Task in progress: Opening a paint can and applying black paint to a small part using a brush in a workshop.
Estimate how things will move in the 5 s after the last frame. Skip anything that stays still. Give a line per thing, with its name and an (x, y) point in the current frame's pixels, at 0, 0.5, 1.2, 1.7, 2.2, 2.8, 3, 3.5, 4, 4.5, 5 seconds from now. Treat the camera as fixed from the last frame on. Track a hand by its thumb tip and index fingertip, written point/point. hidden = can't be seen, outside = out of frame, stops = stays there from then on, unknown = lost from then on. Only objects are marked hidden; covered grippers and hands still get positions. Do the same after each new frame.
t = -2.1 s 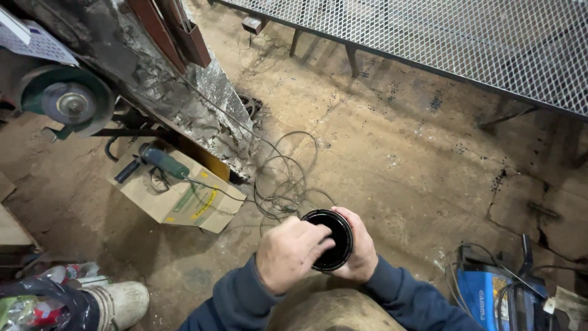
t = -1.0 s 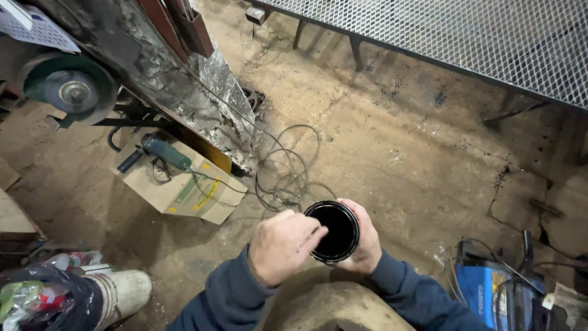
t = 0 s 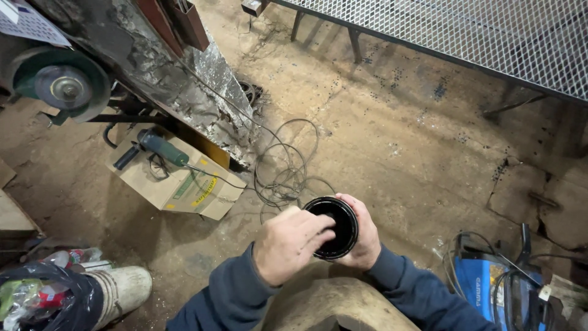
left hand: (326, 231)/(325, 217) (328, 239)/(323, 231) (322, 230)/(312, 229) (332, 243)/(336, 230) (332, 245)/(323, 239) (330, 238)/(319, 236) (329, 236)/(323, 230) (335, 258)/(333, 249) (320, 228)/(313, 226) (330, 251)/(331, 242) (318, 225)/(313, 224)

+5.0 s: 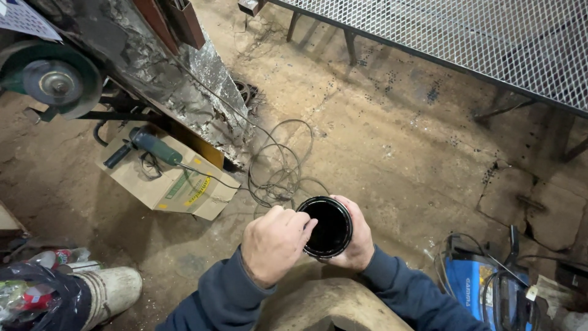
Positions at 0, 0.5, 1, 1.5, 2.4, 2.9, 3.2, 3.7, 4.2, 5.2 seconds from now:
left hand: (314, 227)/(309, 225) (317, 228)/(311, 224) (324, 247)/(326, 238) (316, 227)/(313, 218) (315, 234)/(313, 226) (324, 247)/(323, 238) (325, 256)/(323, 247) (315, 233)/(307, 230) (328, 257)/(325, 251) (320, 245)/(320, 234)
right hand: (313, 246)/(337, 197) (312, 248)/(336, 198) (314, 248)/(337, 196) (327, 233)/(329, 198) (320, 247)/(329, 198) (314, 250)/(334, 200) stops

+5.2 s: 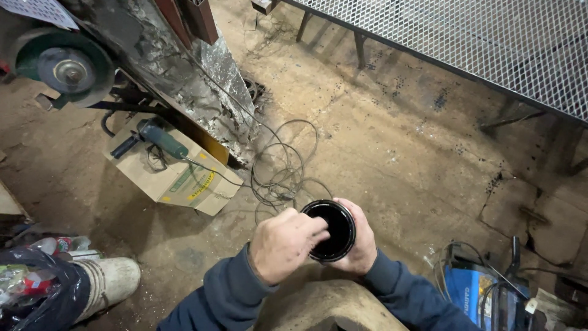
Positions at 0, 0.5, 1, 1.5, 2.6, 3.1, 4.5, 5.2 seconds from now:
left hand: (327, 246)/(328, 236) (327, 242)/(318, 240) (328, 240)/(324, 235) (330, 248)/(322, 245) (323, 235)/(320, 228) (309, 226)/(305, 221) (316, 249)/(321, 239) (315, 236)/(317, 225)

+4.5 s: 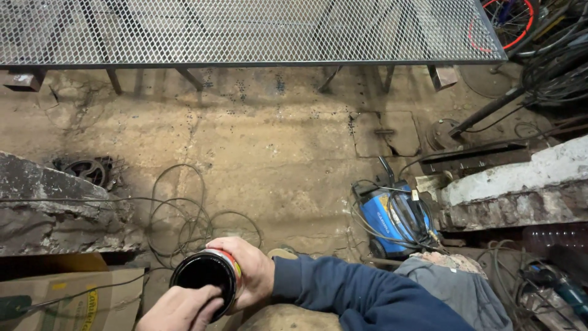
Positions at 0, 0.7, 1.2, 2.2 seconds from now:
open can of black paint: (206, 284) (204, 283) (207, 279) (216, 277)
left hand: (220, 302)/(217, 291) (209, 293)/(203, 282) (208, 287)/(201, 288) (210, 285)/(204, 285)

